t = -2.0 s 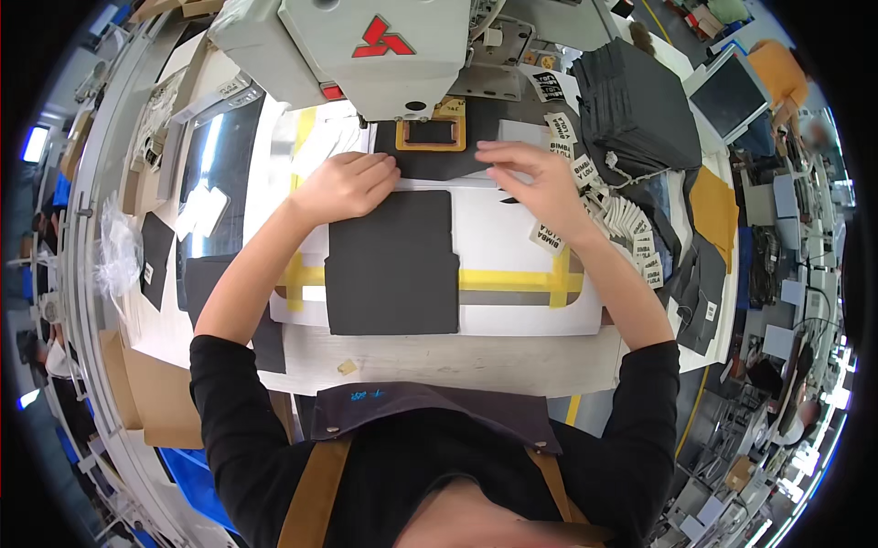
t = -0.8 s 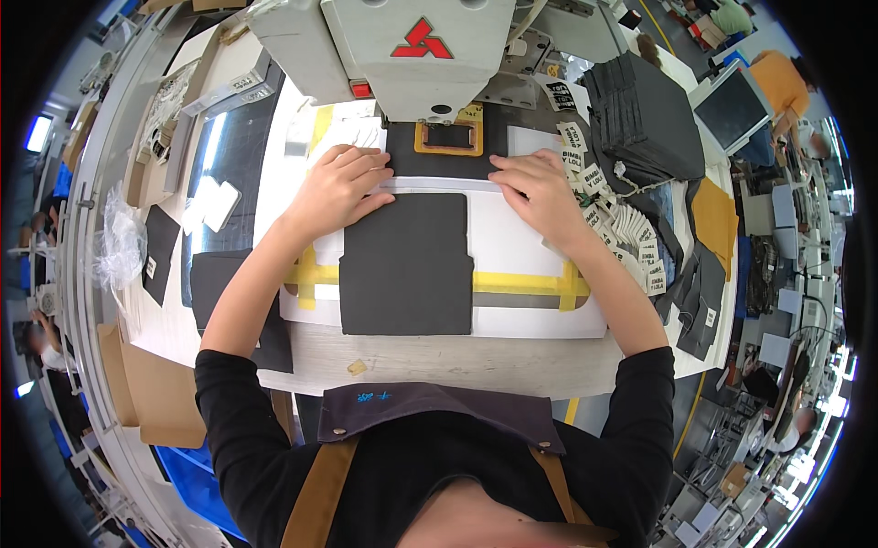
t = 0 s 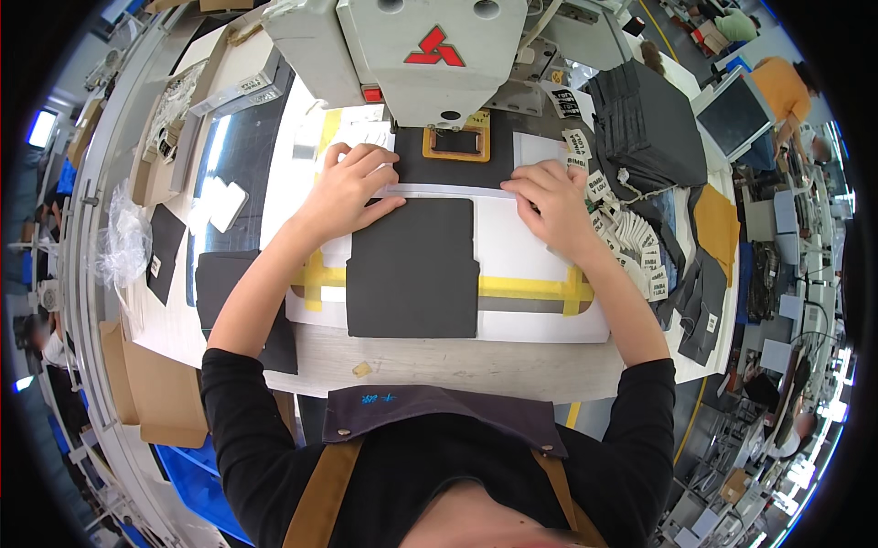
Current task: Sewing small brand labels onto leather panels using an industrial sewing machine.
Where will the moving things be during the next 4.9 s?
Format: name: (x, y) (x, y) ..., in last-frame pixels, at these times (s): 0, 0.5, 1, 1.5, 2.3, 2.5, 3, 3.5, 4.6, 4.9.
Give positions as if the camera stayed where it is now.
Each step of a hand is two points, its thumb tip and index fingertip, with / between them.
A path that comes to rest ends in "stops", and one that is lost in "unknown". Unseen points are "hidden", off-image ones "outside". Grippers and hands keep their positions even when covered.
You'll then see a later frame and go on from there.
white BIMBA Y LOLA label: hidden hidden hidden hidden (532, 127) (468, 183) (460, 182) (449, 188) (454, 150) (454, 149)
left hand: (397, 199)/(386, 184) (391, 198)/(401, 175) (390, 197)/(400, 176) (391, 195)/(400, 175) (410, 200)/(412, 191) (444, 230)/(461, 221) (437, 216)/(458, 205) (426, 210)/(437, 200) (426, 175)/(437, 159) (427, 179)/(437, 157)
right hand: (522, 196)/(512, 189) (519, 210)/(509, 191) (520, 210)/(508, 191) (559, 154)/(558, 131) (526, 130)/(528, 108) (470, 179)/(474, 159) (470, 183)/(466, 163) (469, 211)/(460, 182) (474, 167)/(467, 158) (475, 166)/(466, 156)

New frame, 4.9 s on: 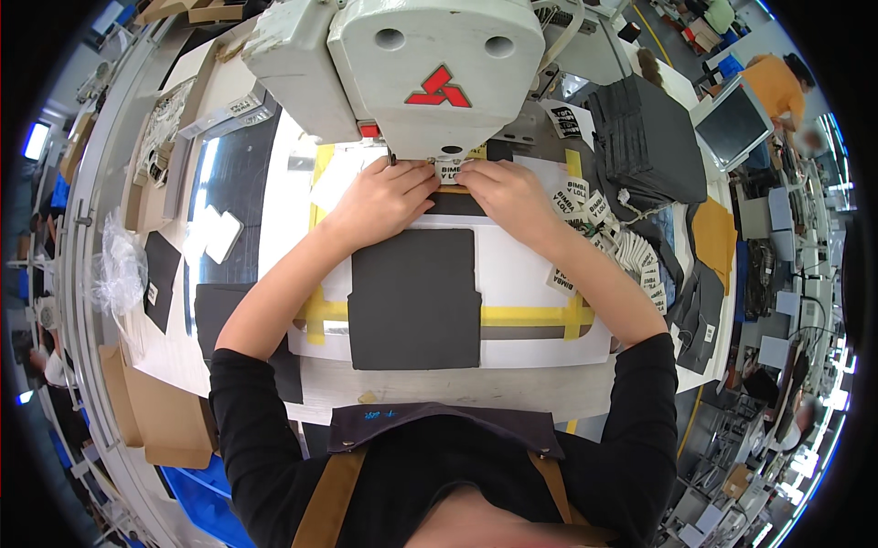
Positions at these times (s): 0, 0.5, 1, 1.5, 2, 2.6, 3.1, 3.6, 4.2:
black leather panel: (450, 192) (450, 192) (448, 192) (446, 190) (445, 187) (447, 187) (448, 186) (446, 172) (442, 175)
left hand: (425, 203)/(434, 181) (428, 208)/(441, 182) (419, 212)/(425, 169) (428, 208)/(412, 151) (429, 209)/(413, 151) (421, 197)/(412, 153) (407, 183)/(412, 154) (401, 165)/(392, 159) (394, 165)/(385, 163)
right hand: (473, 189)/(464, 179) (483, 202)/(471, 189) (471, 210)/(459, 178) (466, 206)/(448, 181) (471, 206)/(451, 179) (474, 201)/(451, 180) (474, 206)/(452, 180) (473, 189)/(455, 164) (482, 195)/(465, 168)

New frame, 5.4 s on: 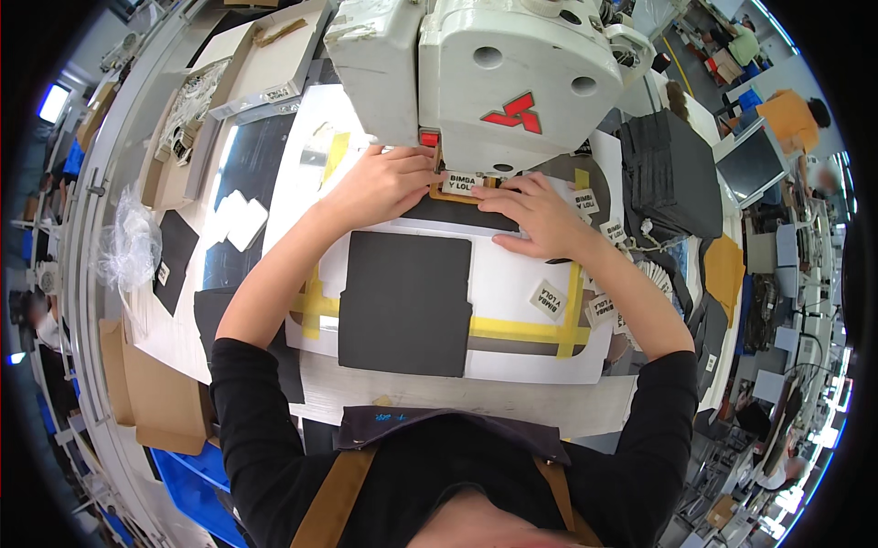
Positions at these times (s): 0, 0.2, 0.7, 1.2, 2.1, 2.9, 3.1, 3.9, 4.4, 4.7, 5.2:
black leather panel: (457, 196) (456, 197) (473, 201) (475, 201) (466, 182) (477, 192) (483, 198) (486, 214) (437, 304) stops
white BIMBA Y LOLA label: (461, 184) (462, 184) (478, 183) (478, 183) hidden (480, 184) (485, 189) (485, 218) (454, 315) (450, 314) (457, 313)
green thread snips: (561, 260) (561, 260) (561, 260) (561, 260) hidden hidden hidden hidden (599, 261) (600, 256) (619, 239)
left hand: (422, 191)/(434, 178) (433, 202)/(446, 189) (441, 203)/(461, 190) (444, 202)/(463, 189) (434, 183)/(452, 174) (412, 211)/(420, 196) (424, 219)/(439, 209) (426, 239)/(437, 233) (444, 370)/(458, 364) (443, 370)/(464, 363) (447, 365)/(475, 362)
right hand: (498, 239)/(483, 208) (498, 240)/(486, 208) (497, 241)/(489, 208) (495, 242)/(490, 212) (514, 248)/(516, 239) (531, 244)/(523, 214) (532, 248)/(523, 217) (540, 256)/(535, 246) (603, 276)/(597, 256) (603, 269)/(601, 249) (606, 245)/(615, 241)

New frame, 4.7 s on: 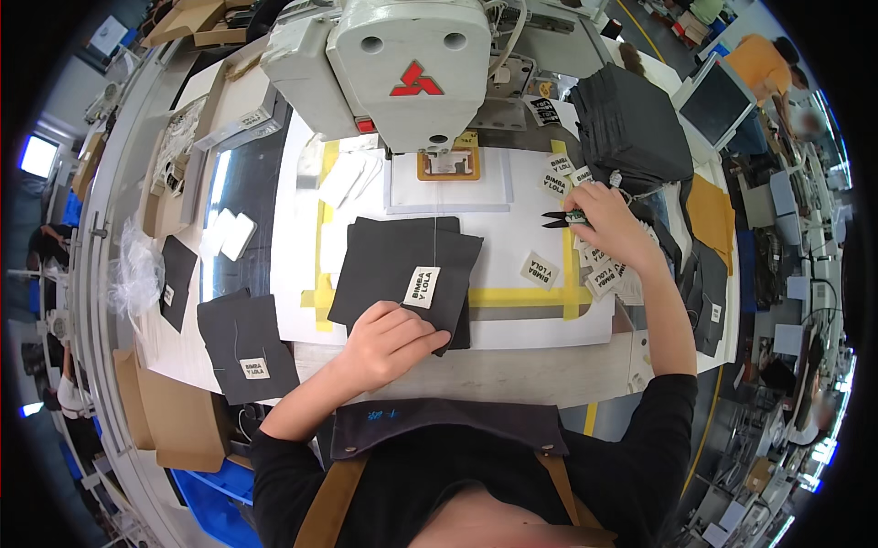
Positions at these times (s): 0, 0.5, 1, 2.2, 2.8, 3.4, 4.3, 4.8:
black leather panel: (409, 282) (415, 285) (428, 286) (431, 291) (331, 233) (246, 340) (198, 386) (182, 485)
white BIMBA Y LOLA label: (421, 286) (429, 286) (448, 283) (456, 287) (321, 331) (247, 354) hidden hidden
green thread snips: (572, 218) (581, 193) (514, 179) (478, 202) (569, 181) (572, 193) (591, 201) (605, 179)
pile of labeled black leather panels: (247, 347) (247, 347) (247, 347) (247, 347) (247, 347) (247, 347) (215, 415) (195, 492)
left hand: (425, 344)/(442, 333) (430, 340)/(454, 331) (461, 337)/(474, 330) (455, 314)/(464, 312) (279, 265)/(271, 209) (213, 374)/(220, 358) (202, 414)/(202, 413) (187, 507)/(186, 508)
right hand: (579, 230)/(572, 210) (569, 201)/(577, 195) (496, 176)/(514, 182) (463, 203)/(489, 196) (555, 185)/(567, 184) (561, 197)/(573, 191) (582, 200)/(592, 195) (596, 178)/(600, 176)

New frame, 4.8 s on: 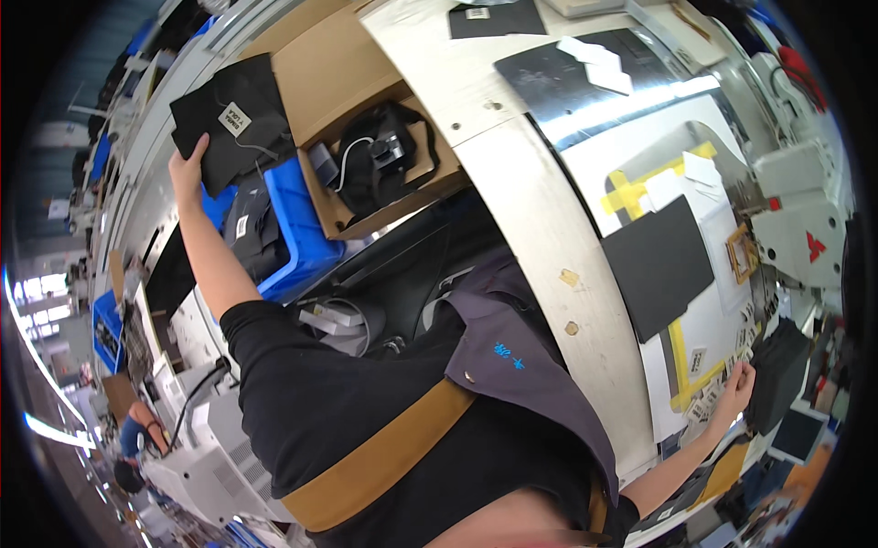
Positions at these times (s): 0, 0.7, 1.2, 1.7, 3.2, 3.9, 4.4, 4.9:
green thread snips: (742, 370) (719, 381) (714, 381) hidden (735, 384) stops
small stack of white backing patches: hidden hidden hidden (644, 189) (709, 266) (708, 267) (707, 264) (702, 228)
left hand: (210, 139)/(206, 139) (221, 99)/(189, 98) (651, 177)/(676, 177) (641, 190)/(652, 184) (701, 265)/(712, 262) (702, 267)/(714, 263) (700, 264)/(711, 259) (695, 212)/(704, 216)
right hand: (739, 363)/(738, 365) (718, 376)/(725, 373) (711, 376)/(721, 371) (697, 353)/(712, 344) (715, 285)/(707, 287) (713, 288)/(709, 298) (725, 292)/(711, 293) (734, 296)/(722, 294)

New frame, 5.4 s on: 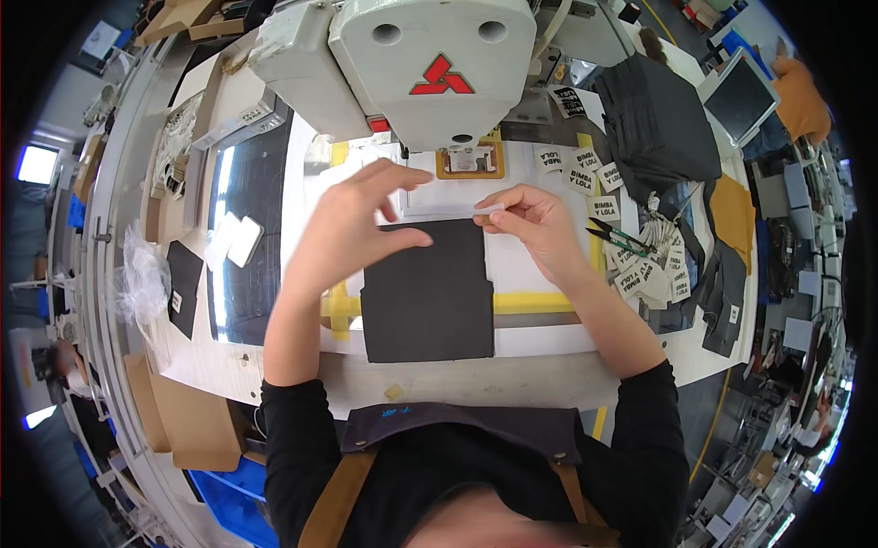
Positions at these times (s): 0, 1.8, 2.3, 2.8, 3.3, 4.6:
thin white backing patch: (475, 210) (461, 161) (466, 155) (466, 162) stops
left hand: (417, 233)/(415, 188) (501, 244)/(489, 165) (481, 218)/(485, 164) (441, 369)/(457, 326) (435, 340)/(423, 326) (429, 327)/(436, 326)
right hand: (493, 210)/(491, 210) (476, 236)/(473, 196) (535, 209)/(538, 172) (556, 200)/(563, 168) (468, 333)/(466, 305) (497, 242)/(458, 253)

